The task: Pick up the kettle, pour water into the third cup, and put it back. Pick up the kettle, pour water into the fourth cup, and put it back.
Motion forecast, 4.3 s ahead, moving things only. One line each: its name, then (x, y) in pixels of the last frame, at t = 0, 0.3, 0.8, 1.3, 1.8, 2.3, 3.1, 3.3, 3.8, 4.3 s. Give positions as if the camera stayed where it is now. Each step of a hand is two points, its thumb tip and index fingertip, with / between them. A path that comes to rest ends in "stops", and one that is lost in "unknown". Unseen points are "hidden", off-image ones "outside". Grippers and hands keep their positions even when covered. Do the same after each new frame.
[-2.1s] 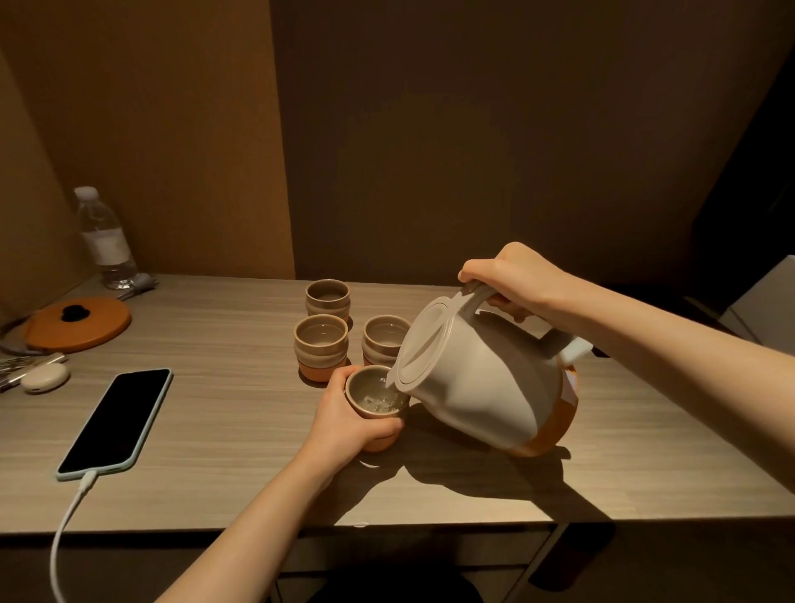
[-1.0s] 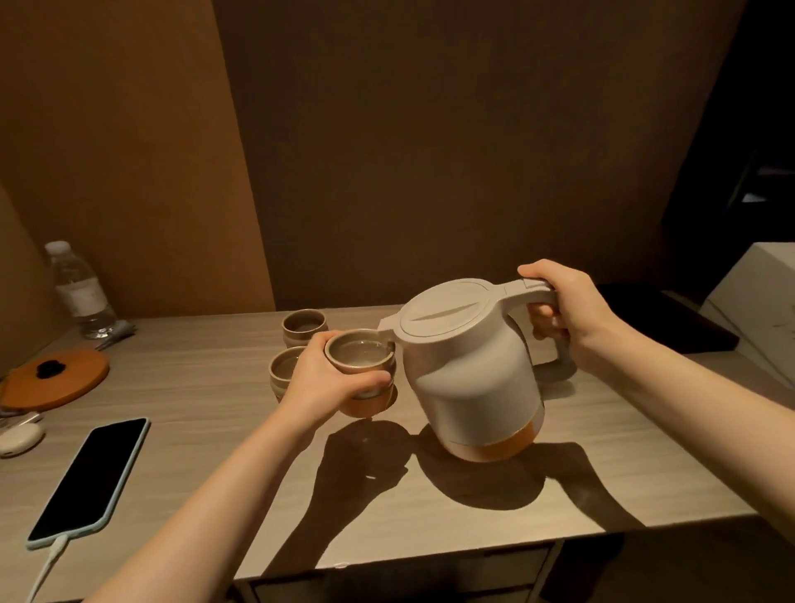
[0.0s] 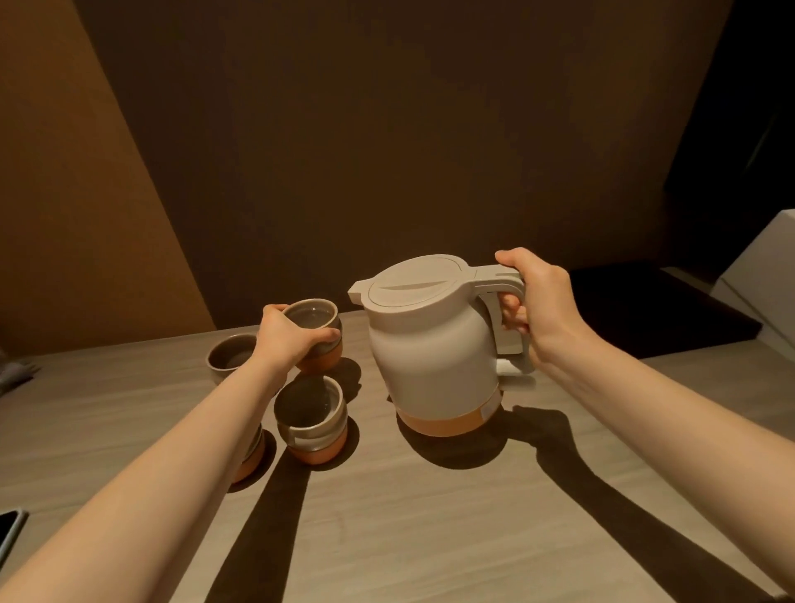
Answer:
white kettle with orange base: (435, 347) (429, 351) (427, 362) (426, 363) (417, 370) (395, 379) (396, 387) (391, 384) (375, 419) (405, 464)
ceramic cup with terracotta base: (314, 333) (322, 346) (323, 351) (317, 353) (308, 352) stops
ceramic cup with terracotta base: (235, 358) (235, 358) (235, 358) (235, 358) (235, 358) (243, 364) (228, 330) (220, 314) (216, 335) (254, 448)
left hand: (339, 329)/(292, 306) (345, 345)/(298, 326) (345, 358)/(301, 332) (333, 364)/(294, 335) (279, 332)/(262, 311) (253, 370)/(215, 332) (250, 336)/(201, 305) (245, 322)/(195, 284) (249, 340)/(192, 284) (291, 470)/(236, 393)
right hand: (495, 253)/(500, 291) (488, 265)/(490, 300) (484, 275)/(487, 313) (485, 276)/(486, 314) (480, 269)/(488, 315) (460, 271)/(474, 318) (458, 279)/(466, 325) (460, 268)/(472, 320) (460, 255)/(479, 330) (456, 289)/(483, 355)

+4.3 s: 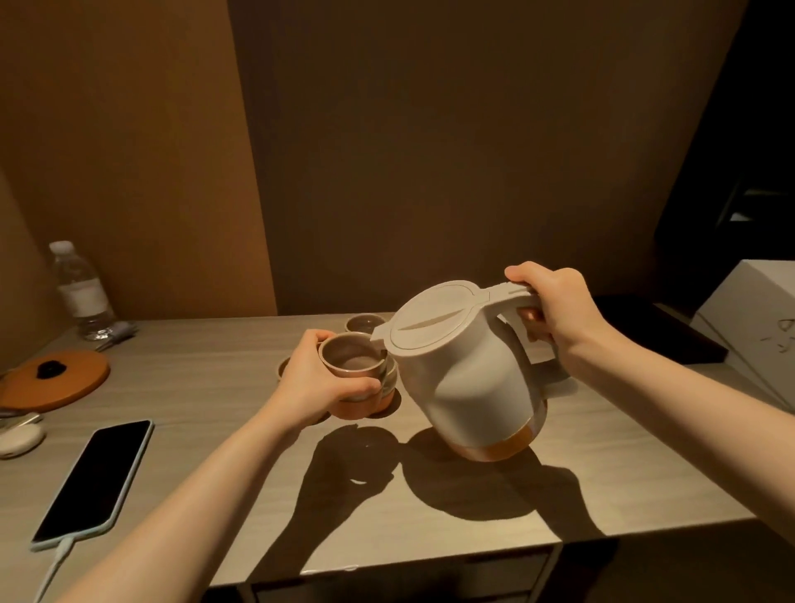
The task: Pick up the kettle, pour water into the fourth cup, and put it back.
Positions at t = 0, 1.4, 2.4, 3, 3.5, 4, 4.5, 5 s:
white kettle with orange base: (467, 370) (487, 393) (492, 389) (495, 390) (494, 387) (491, 387) stops
ceramic cup with terracotta base: (355, 370) (383, 427) (388, 433) (392, 443) stops
left hand: (383, 383)/(344, 335) (409, 450)/(375, 386) (414, 458)/(384, 392) (418, 469)/(389, 402) stops
right hand: (505, 269)/(521, 304) (450, 281)/(477, 314) (444, 286)/(482, 315) (439, 287)/(475, 317) (430, 290)/(469, 315) (427, 293)/(469, 314) (417, 291)/(457, 316) (427, 291)/(462, 315)

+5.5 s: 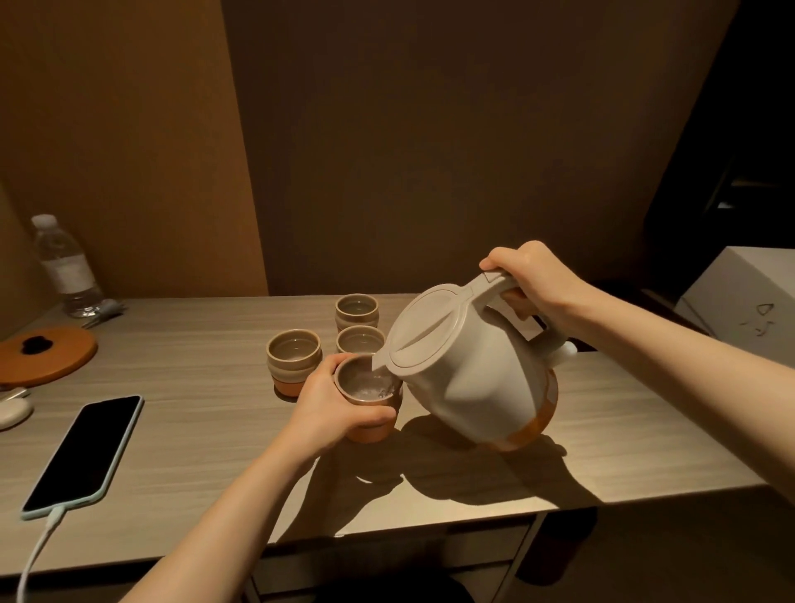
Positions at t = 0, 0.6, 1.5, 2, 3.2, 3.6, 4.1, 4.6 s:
white kettle with orange base: (473, 367) (459, 334) (436, 298) (432, 303) (462, 314) (471, 315) (449, 320) (441, 326)
ceramic cup with terracotta base: (369, 394) (355, 322) (305, 295) (302, 311) stops
left hand: (395, 413)/(363, 354) (381, 327)/(344, 287) (322, 297)/(284, 276) (319, 320)/(285, 303) (389, 261)/(398, 271) (420, 253)/(428, 274) (436, 266)/(424, 281) (430, 275)/(415, 288)
right hand: (480, 258)/(501, 291) (513, 238)/(521, 269) (488, 234)/(484, 255) (478, 243)/(477, 264) (525, 244)/(520, 270) (540, 251)/(531, 276) (505, 277)/(493, 292) (495, 287)/(484, 301)

